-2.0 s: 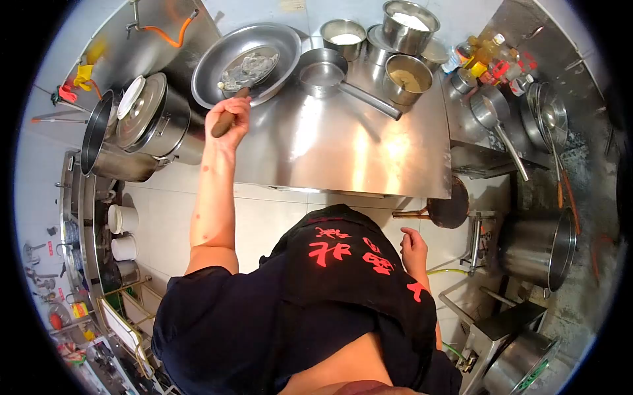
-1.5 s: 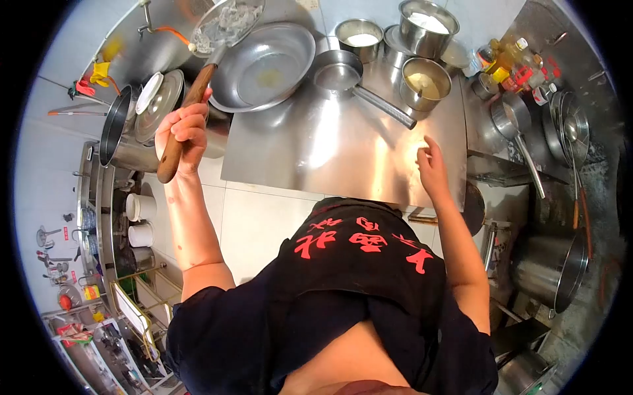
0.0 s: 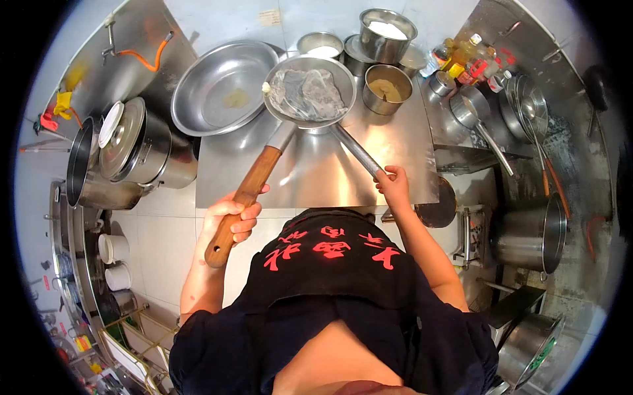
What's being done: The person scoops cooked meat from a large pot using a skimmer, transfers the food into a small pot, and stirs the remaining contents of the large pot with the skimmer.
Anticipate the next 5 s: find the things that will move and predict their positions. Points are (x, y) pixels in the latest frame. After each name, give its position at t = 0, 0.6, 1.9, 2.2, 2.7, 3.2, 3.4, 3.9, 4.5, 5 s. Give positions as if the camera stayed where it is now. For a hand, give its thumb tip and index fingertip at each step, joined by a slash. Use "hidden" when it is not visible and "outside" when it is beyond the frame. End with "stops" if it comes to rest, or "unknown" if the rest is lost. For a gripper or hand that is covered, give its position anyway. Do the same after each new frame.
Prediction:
wooden-handled strainer with spice bag: (300, 111) (312, 108) (317, 98) stops
small steel saucepan: (326, 128) (337, 118) stops
long steel ladle with wooden grip: (536, 141) (536, 141) (522, 107) (388, 97) (282, 82) (331, 96) (331, 96) (331, 96) hidden hidden
large wire skimmer with wooden handle: (533, 117) (533, 117) (533, 117) (533, 117) (533, 117) (533, 117) (533, 119) (539, 123) (585, 228) (563, 233)
left hand: (238, 206)/(265, 188) (234, 180)/(261, 189) (249, 258)/(260, 253) (275, 257)/(283, 255) (297, 272)/(304, 271) (334, 248)/(334, 251) (361, 245)/(357, 249) (409, 227)/(401, 227) (432, 219)/(426, 217) (453, 224)/(447, 223)
right hand: (377, 172)/(385, 169) (417, 180)/(414, 173) (540, 185)/(537, 181) (457, 163)/(448, 165) (286, 112)/(292, 114) (533, 147)/(534, 137) (563, 174)/(567, 173) (557, 188)/(552, 185) (564, 280)/(567, 275) (552, 282)/(559, 275)

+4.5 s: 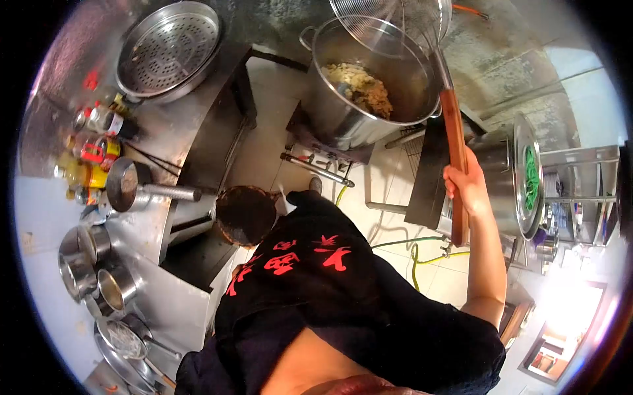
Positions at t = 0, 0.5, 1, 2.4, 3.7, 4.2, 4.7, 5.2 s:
large wire skimmer with wooden handle: (405, 25) (393, 45) (378, 55) (376, 65) (356, 69) (369, 64) (379, 61) (364, 76)
clump of pale cooked meat pieces: (358, 87) (358, 87) (358, 87) (360, 98) (335, 79) (349, 65) (364, 74) (349, 85)
left hand: (246, 256)/(244, 255) (263, 230)/(261, 232) (263, 225)/(261, 227) (262, 192)/(259, 196) (260, 182)/(262, 186) (263, 169)/(263, 176) (259, 164)/(259, 167) (260, 170)/(251, 174)
right hand: (449, 170)/(450, 144) (446, 125)/(446, 103) (434, 118)/(431, 95) (456, 104)/(449, 91) (414, 111)/(410, 114) (409, 110)/(402, 115) (422, 113)/(413, 118) (400, 102)/(388, 102)

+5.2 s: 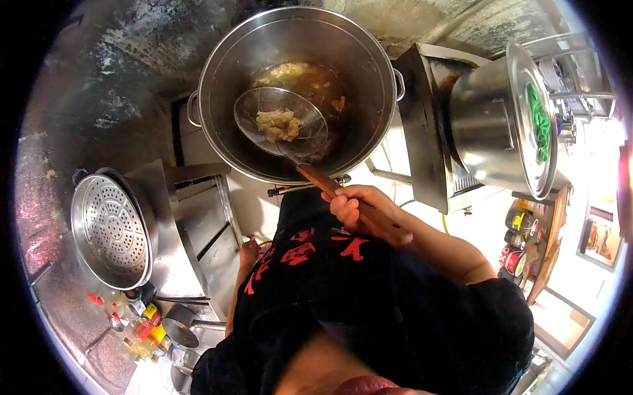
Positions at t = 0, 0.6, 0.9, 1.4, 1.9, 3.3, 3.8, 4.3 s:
large wire skimmer with wooden handle: (283, 130) (298, 108) (288, 93) (289, 105) (281, 120) (283, 121) (299, 111) (287, 106)
clump of pale cooked meat pieces: (279, 124) (300, 99) (291, 82) (280, 85) (269, 115) (270, 111) (290, 100) (277, 92)
left hand: (259, 241)/(255, 248) (257, 242)/(256, 241) (254, 238)/(255, 238) (254, 240)/(254, 240) (258, 238)/(255, 235) (253, 237)/(256, 239) (250, 238)/(251, 239) (249, 237)/(250, 238)
right hand: (341, 190)/(327, 194) (336, 168)/(337, 174) (327, 151)/(323, 156) (372, 200)/(364, 192) (365, 175)/(363, 177) (358, 196)/(350, 196) (345, 169)/(337, 172) (350, 191)/(344, 190)

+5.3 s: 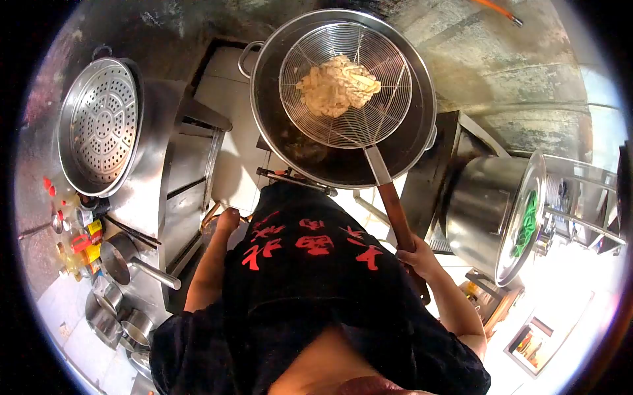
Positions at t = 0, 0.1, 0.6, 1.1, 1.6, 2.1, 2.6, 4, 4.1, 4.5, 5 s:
large wire skimmer with wooden handle: (349, 97) (352, 97) (365, 93) (364, 92) (355, 105) (361, 92) (356, 103) (332, 102) (330, 107) (329, 125) (328, 105)
clump of pale cooked meat pieces: (336, 86) (339, 86) (353, 82) (352, 80) (344, 99) (354, 94) (342, 109) (323, 99) (321, 102) (319, 116) (320, 96)
left hand: (237, 212)/(236, 215) (238, 206)/(238, 208) (242, 199)/(242, 201) (242, 201)/(240, 203) (245, 214)/(245, 215) (256, 223)/(257, 222) (258, 224)/(260, 223) (245, 210)/(245, 210) (244, 209)/(245, 209) (242, 218)/(242, 218) (238, 212)/(239, 213)
right hand: (397, 255)/(399, 241) (397, 257)/(400, 243) (391, 259)/(395, 252) (390, 258)/(393, 251) (443, 215)/(446, 209) (472, 140)/(470, 135) (468, 113)/(463, 109) (416, 207)/(420, 206) (410, 205)/(415, 205) (399, 201)/(404, 207) (381, 193)/(382, 197)

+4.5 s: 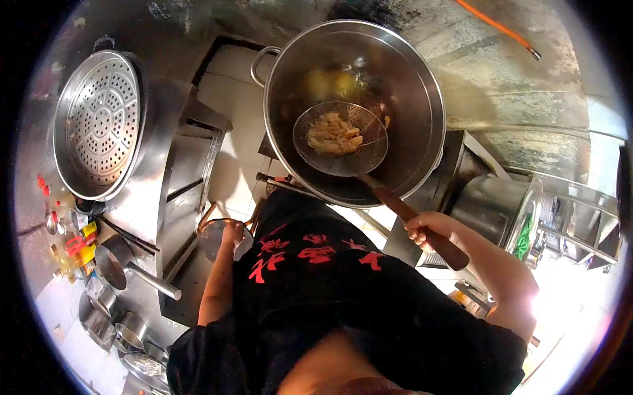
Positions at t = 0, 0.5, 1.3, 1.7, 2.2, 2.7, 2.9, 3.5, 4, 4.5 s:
large wire skimmer with wooden handle: (344, 144) (343, 122) (336, 115) (327, 120) (360, 133) (365, 134) (353, 135) (337, 126) (359, 125) (338, 131)
clump of pale cooked meat pieces: (334, 134) (335, 112) (329, 106) (313, 112) (344, 126) (350, 135) (339, 137) (318, 122) (342, 123) (326, 132)
right hand: (408, 225)/(413, 231) (390, 215)/(390, 218) (380, 207)/(382, 209) (379, 213)/(380, 217) (424, 221)/(428, 219) (462, 189)/(459, 183) (453, 183)/(450, 176) (423, 195)/(423, 191) (444, 194)/(445, 187) (411, 203)/(413, 201)

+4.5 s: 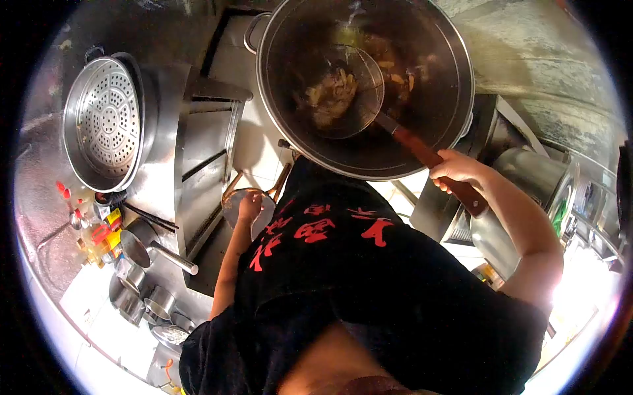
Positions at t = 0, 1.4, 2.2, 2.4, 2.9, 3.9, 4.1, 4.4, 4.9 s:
large wire skimmer with wooden handle: (346, 95) (384, 88) (388, 95) (384, 96) (387, 109) (363, 227) (346, 256) (341, 270) (325, 293)
clump of pale cooked meat pieces: (332, 97) (360, 84) (361, 93) (353, 90) (352, 81) (347, 223) (332, 252) (333, 268) (315, 290)
left hand: (259, 196)/(260, 195) (251, 168)/(250, 169) (245, 176)/(246, 178) (244, 179)/(244, 182) (254, 187)/(253, 187) (288, 284)/(288, 282) (285, 288)/(285, 284) (282, 303)/(283, 300) (272, 305)/(274, 301)
right hand: (432, 177)/(435, 174) (433, 239)/(437, 234) (438, 250)/(439, 247) (433, 251)/(435, 244) (406, 303)/(406, 287) (408, 271)/(400, 268) (398, 279)/(388, 277) (387, 281)/(379, 283) (369, 297)/(358, 289)

